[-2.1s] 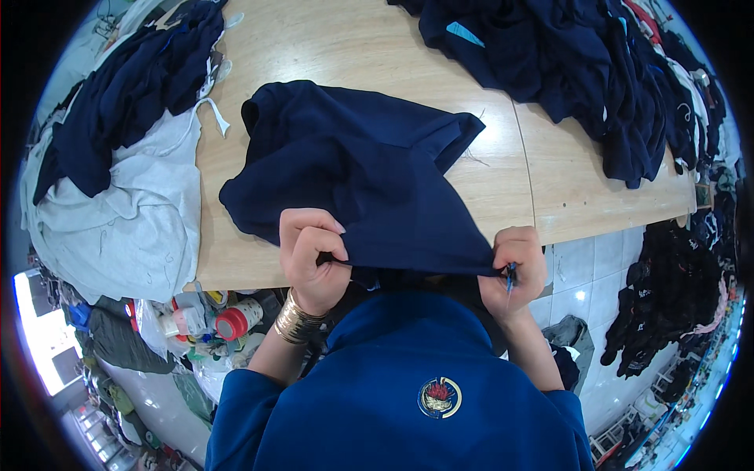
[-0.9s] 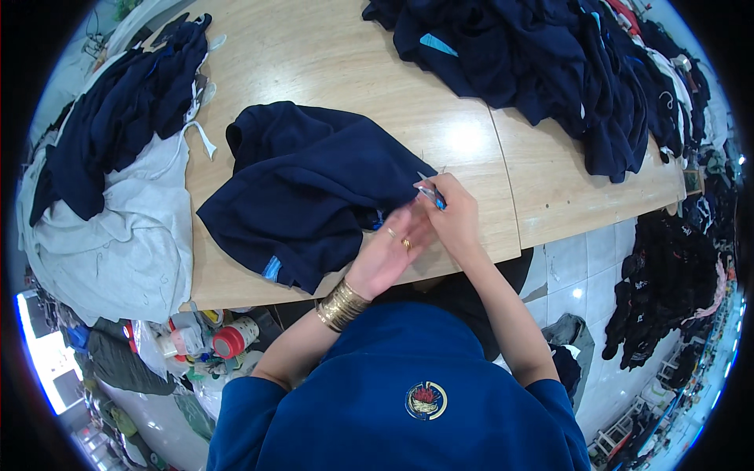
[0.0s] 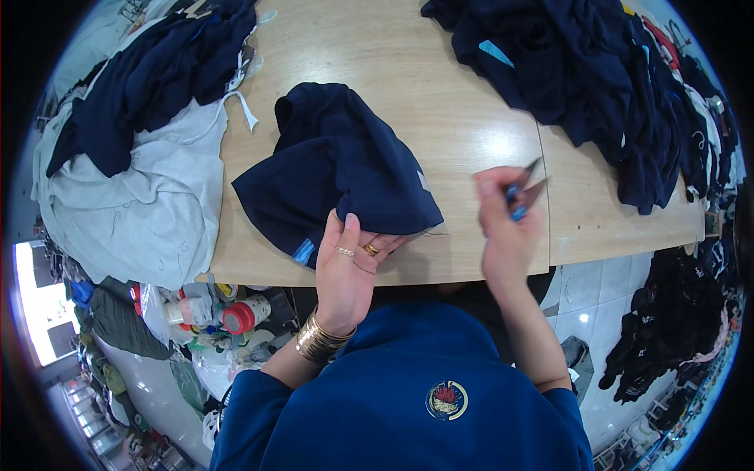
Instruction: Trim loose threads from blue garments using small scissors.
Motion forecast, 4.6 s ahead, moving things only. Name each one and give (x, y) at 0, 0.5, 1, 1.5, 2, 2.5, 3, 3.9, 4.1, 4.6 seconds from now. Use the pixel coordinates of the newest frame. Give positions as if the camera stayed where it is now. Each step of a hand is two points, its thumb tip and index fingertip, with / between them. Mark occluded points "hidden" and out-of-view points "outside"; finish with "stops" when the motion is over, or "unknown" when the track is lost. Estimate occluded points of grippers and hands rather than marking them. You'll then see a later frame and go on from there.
navy blue garment: (336, 177) (336, 174) (334, 176) (336, 178) (337, 180) (337, 180) (338, 179) (340, 181) (341, 183) (348, 186)
blue-handled thread snips: (522, 194) (455, 227) (488, 242) (486, 231) (454, 232) (453, 233) (462, 238) (461, 235) (485, 221) (538, 234)
left hand: (346, 214)/(368, 191) (331, 211)/(364, 192) (372, 214)/(399, 215) (374, 221)/(403, 217) (375, 227)/(398, 217) (378, 231)/(394, 213) (377, 229)/(394, 213) (380, 231)/(397, 211) (374, 237)/(384, 209) (381, 235)/(403, 217)
right hand: (481, 183)/(481, 181) (421, 226)/(424, 209) (449, 238)/(457, 232) (468, 234)/(482, 219) (443, 240)/(458, 222) (442, 240)/(456, 227) (449, 245)/(462, 231) (450, 241)/(463, 226) (467, 231)/(473, 217) (510, 221)/(509, 219)

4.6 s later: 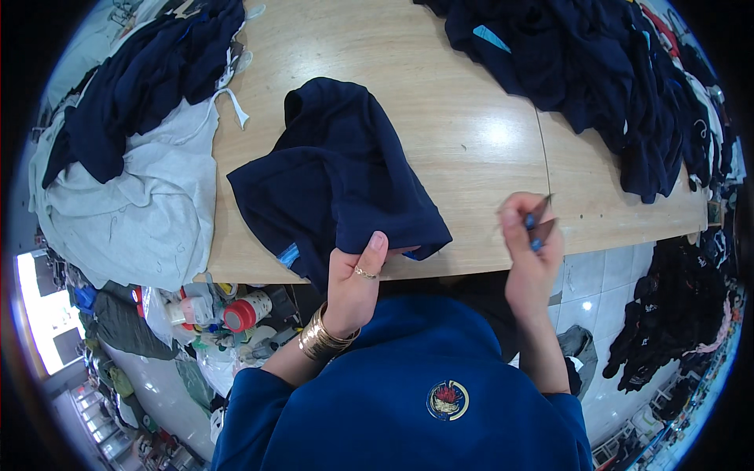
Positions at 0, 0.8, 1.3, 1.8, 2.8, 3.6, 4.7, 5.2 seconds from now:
navy blue garment: (337, 181) (337, 195) (337, 197) (335, 190) (340, 194) (346, 197) (356, 198) (366, 203)
blue-handled thread snips: (538, 226) (533, 225) (502, 266) (477, 243) (499, 243) (501, 256) (522, 259) (516, 263)
left hand: (372, 231)/(396, 211) (363, 250)/(413, 244) (367, 253)/(414, 236) (400, 239)/(419, 234) (416, 242)/(424, 238) (412, 238)/(421, 231) (399, 247)/(434, 241) (385, 258)/(432, 244)
right hand: (509, 212)/(508, 211) (517, 221)/(523, 207) (471, 254)/(471, 231) (435, 243)/(447, 240) (451, 250)/(460, 243) (454, 266)/(468, 250) (500, 258)/(490, 240) (463, 278)/(475, 253)

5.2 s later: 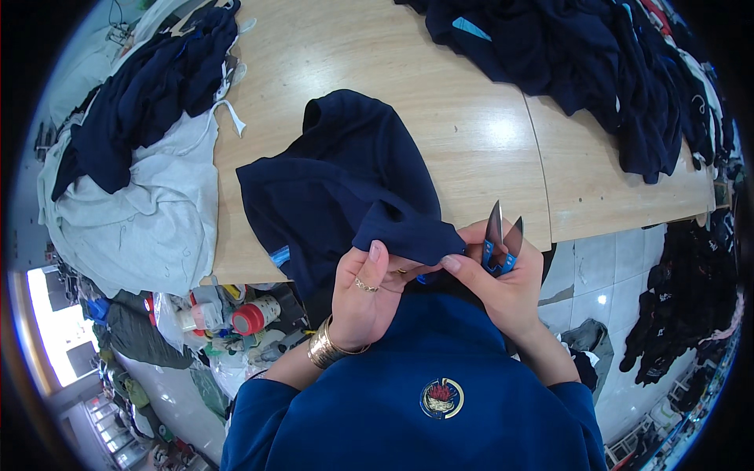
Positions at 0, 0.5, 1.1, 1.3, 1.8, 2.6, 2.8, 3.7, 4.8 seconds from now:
blue-handled thread snips: (501, 243) (502, 241) (517, 229) (484, 261) (460, 260) (463, 259) (462, 257) (463, 251) (462, 245)
left hand: (365, 243)/(411, 227) (369, 247)/(421, 240) (370, 250)/(417, 238) (373, 245)/(418, 237) (376, 246)/(417, 244) (377, 247)/(421, 238) (377, 249)/(422, 236) (380, 241)/(425, 229) (381, 241)/(428, 226)
right hand: (445, 261)/(457, 235) (448, 259)/(457, 233) (488, 231)/(480, 215) (467, 262)/(458, 263) (444, 272)/(447, 269) (447, 269)/(449, 267) (446, 267)/(449, 269) (445, 256)/(453, 253) (440, 254)/(460, 247)

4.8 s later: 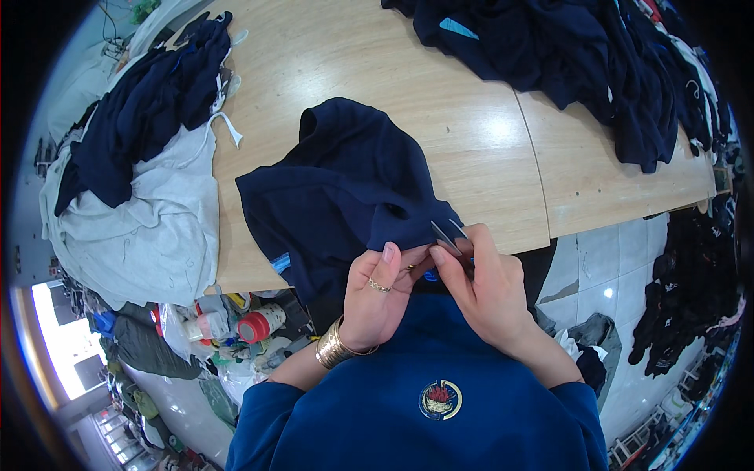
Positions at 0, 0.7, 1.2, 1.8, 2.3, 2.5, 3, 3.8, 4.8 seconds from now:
blue-handled thread snips: (456, 245) (458, 240) (458, 242) (459, 244) (467, 250) stops
left hand: (376, 244)/(422, 227) (380, 237)/(433, 229) (382, 236)/(434, 218) (385, 237)/(436, 233) (381, 236)/(434, 225) (382, 239)/(435, 238) (384, 239)/(437, 234) (389, 240)/(437, 241) (400, 253)/(435, 250)
right hand: (434, 254)/(454, 247) (436, 253)/(454, 246) (439, 257)/(453, 250) (440, 258)/(452, 254) (455, 258)/(459, 256) (451, 263)/(460, 257) (450, 260)/(460, 255) (451, 263)/(461, 259) (450, 262)/(460, 262)

